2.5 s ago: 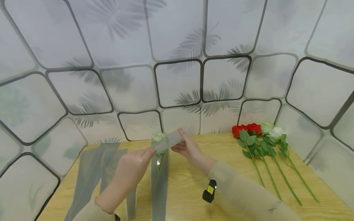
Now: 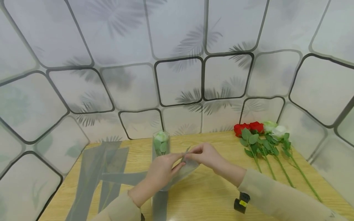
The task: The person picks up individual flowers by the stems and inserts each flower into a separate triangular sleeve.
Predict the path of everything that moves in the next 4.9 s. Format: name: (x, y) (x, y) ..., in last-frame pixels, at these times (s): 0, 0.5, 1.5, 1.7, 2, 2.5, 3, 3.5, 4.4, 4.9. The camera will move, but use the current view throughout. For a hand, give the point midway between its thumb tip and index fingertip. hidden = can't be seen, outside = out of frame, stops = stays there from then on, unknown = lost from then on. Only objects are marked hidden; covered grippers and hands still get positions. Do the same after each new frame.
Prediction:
left hand: (185, 159) (185, 157) (177, 155) (178, 156) (179, 157) (179, 158) (178, 160) (178, 161) stops
right hand: (185, 157) (188, 156) (194, 161) (196, 164) (197, 168) (203, 164) (229, 149) (247, 145) (254, 152) (252, 152)

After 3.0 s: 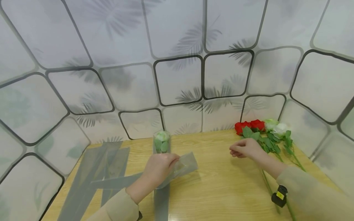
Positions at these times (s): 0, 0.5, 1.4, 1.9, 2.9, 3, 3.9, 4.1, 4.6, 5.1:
red rose with long stem: (262, 169) (262, 169) (262, 169) (257, 158) (262, 157) (262, 156) (246, 147) (241, 144) (232, 134) (229, 128)
right hand: (230, 148) (248, 143) (255, 150) (253, 150) (256, 143) (256, 142) (244, 129) (240, 126) (236, 118) (239, 113)

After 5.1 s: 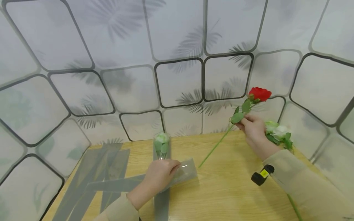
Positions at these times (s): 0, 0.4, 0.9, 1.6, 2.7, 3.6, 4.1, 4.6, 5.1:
grey translucent triangular sleeve: (174, 180) (174, 179) (174, 178) (173, 173) (173, 172) (176, 171) (177, 172) (173, 168) (171, 166)
red rose with long stem: (230, 130) (225, 132) (213, 140) (206, 143) (199, 150) (186, 157) (185, 163) (184, 160) (184, 158)
left hand: (180, 166) (180, 165) (179, 162) (179, 157) (178, 156) (183, 155) (182, 157) (179, 153) (176, 151)
right hand: (239, 115) (237, 118) (224, 125) (221, 130) (216, 141) (194, 154) (190, 159) unknown

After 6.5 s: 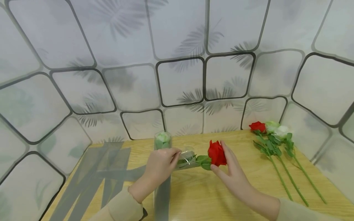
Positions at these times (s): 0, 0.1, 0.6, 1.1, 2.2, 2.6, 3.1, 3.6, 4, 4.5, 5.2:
grey translucent triangular sleeve: (174, 168) (174, 168) (178, 168) (175, 164) (166, 165) (166, 165) (166, 164) (167, 163) (168, 164) (167, 164) (168, 166)
red rose with long stem: (180, 163) (180, 163) (183, 165) (180, 159) (182, 161) (181, 161) (180, 160) (182, 159) (183, 160) (182, 161) (170, 164)
left hand: (181, 153) (182, 153) (186, 154) (181, 148) (187, 150) (187, 150) (185, 148) (190, 147) (192, 148) (191, 149) (169, 155)
right hand: (215, 151) (213, 150) (201, 152) (203, 153) (197, 160) (195, 161) (200, 158) (197, 160) (197, 160) (196, 161) (200, 161)

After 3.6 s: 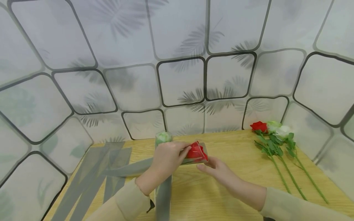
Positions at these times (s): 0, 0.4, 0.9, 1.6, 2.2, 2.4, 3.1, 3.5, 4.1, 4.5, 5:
grey translucent triangular sleeve: (168, 163) (169, 163) (167, 164) (167, 166) (167, 168) (167, 168) (176, 176) (178, 175) stops
red rose with long stem: (183, 159) (184, 160) (183, 161) (170, 164) (170, 162) (171, 161) (179, 166) (181, 166) (181, 167) (180, 170) (179, 170)
left hand: (190, 148) (193, 149) (192, 149) (170, 155) (168, 162) (170, 163) (182, 164) (181, 162) (178, 164) (177, 169) (176, 168)
right hand: (198, 160) (197, 160) (197, 161) (200, 161) (206, 153) (206, 148) (192, 159) (191, 153) (186, 154) (186, 158) (185, 156)

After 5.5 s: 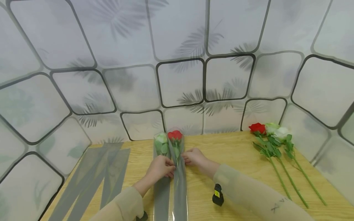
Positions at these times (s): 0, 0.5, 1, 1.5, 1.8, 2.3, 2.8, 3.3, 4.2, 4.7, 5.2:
grey translucent triangular sleeve: (180, 178) (179, 179) (179, 178) (179, 186) stops
grey translucent triangular sleeve: (114, 176) (114, 176) (114, 176) (114, 176) (114, 176) (114, 176) (114, 176) (121, 165) (121, 186) (119, 185) (131, 190)
left hand: (176, 168) (173, 170) (170, 168) (165, 163) (161, 161) (148, 160) (130, 170) (126, 178) (131, 165) (133, 155) (148, 154)
right hand: (182, 156) (183, 156) (183, 151) (172, 153) (167, 156) (157, 163) (149, 170) (147, 173) (148, 173) (148, 166) (161, 144)

